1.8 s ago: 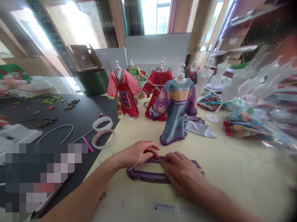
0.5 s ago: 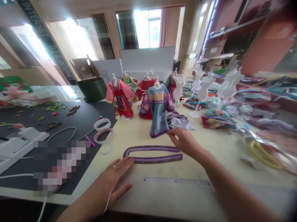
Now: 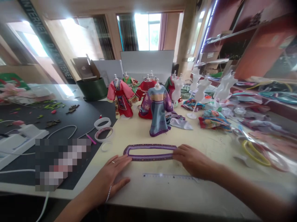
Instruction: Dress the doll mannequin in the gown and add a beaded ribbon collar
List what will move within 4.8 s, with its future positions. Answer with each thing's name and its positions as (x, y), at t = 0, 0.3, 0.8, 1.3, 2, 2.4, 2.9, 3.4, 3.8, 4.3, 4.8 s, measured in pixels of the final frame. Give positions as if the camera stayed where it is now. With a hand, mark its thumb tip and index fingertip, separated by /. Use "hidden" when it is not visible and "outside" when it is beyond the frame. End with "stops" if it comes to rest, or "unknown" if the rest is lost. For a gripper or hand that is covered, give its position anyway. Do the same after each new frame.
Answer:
short white pearl bead string: (109, 193) (107, 193) (118, 183) (130, 184) (121, 179) (116, 187) (119, 183) (128, 177) (134, 175) (143, 163) (133, 156)
left hand: (127, 178)/(133, 159) (126, 177)/(131, 159) (136, 156)/(138, 148) (137, 151)/(144, 148) (126, 147)/(134, 147) (117, 151)/(128, 149) (121, 148)/(130, 148) (134, 147)/(139, 149) (138, 149)/(140, 147) (128, 149)/(130, 146) (123, 169)/(130, 160)
right hand: (182, 159)/(175, 163) (188, 159)/(179, 161) (165, 172)/(158, 171) (135, 196)/(133, 191) (133, 192)/(128, 191) (130, 193)/(127, 193) (131, 188)/(132, 192) (138, 187)/(141, 191) (145, 181)/(146, 186) (150, 166)/(153, 169) (136, 155)/(139, 158)

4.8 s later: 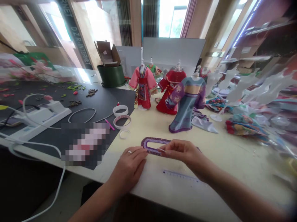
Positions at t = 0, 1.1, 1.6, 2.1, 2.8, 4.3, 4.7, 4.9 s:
short white pearl bead string: (160, 150) (148, 142) (148, 142) (149, 143) (148, 142) (152, 148) stops
right hand: (165, 150)/(167, 154) (155, 142)/(157, 144) (154, 141)/(156, 143) (156, 142)/(158, 144) (154, 142)/(156, 144) (159, 148)/(161, 149) (161, 150)/(163, 151) (161, 150)/(162, 151)

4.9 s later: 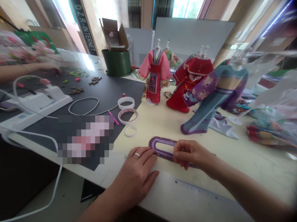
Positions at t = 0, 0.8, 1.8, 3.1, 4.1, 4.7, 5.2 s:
short white pearl bead string: (164, 152) (164, 152) (168, 153) (169, 153) (170, 154) stops
left hand: (156, 170)/(159, 159) (157, 170)/(160, 157) (161, 174)/(165, 154) (162, 174)/(164, 154) (168, 171)/(166, 152) (174, 174)/(167, 152) (173, 174)/(169, 154)
right hand: (175, 156)/(177, 158) (173, 157)/(176, 159) (178, 156)/(179, 159) (179, 154)/(183, 160) stops

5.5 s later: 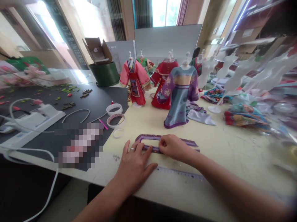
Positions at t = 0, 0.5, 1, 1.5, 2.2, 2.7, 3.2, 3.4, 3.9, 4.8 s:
left hand: (155, 161)/(152, 147) (159, 166)/(159, 151) (160, 168)/(160, 153) (161, 169)/(160, 153) (163, 172)/(162, 151) stops
right hand: (163, 146)/(163, 150) (163, 146)/(163, 150) (163, 145)/(165, 150) (164, 146)/(164, 150) (164, 145)/(165, 151) (163, 145)/(167, 151) (163, 145)/(166, 152) (163, 145)/(165, 152) (165, 144)/(167, 151) (163, 145)/(164, 144)

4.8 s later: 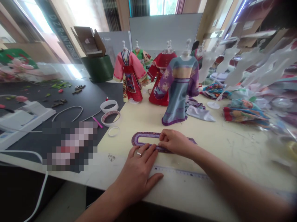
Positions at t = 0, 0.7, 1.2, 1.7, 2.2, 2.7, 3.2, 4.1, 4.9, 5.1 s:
left hand: (162, 173)/(160, 151) (162, 173)/(160, 151) (154, 164)/(150, 146) (152, 163)/(148, 145) (146, 160)/(144, 143) stops

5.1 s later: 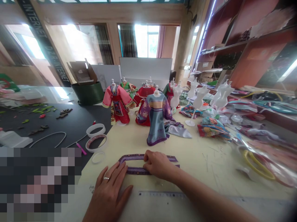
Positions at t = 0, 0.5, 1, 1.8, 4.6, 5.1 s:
right hand: (148, 165)/(146, 162) (147, 165)/(146, 162) (147, 165)/(146, 162) (150, 162)/(146, 162) outside outside

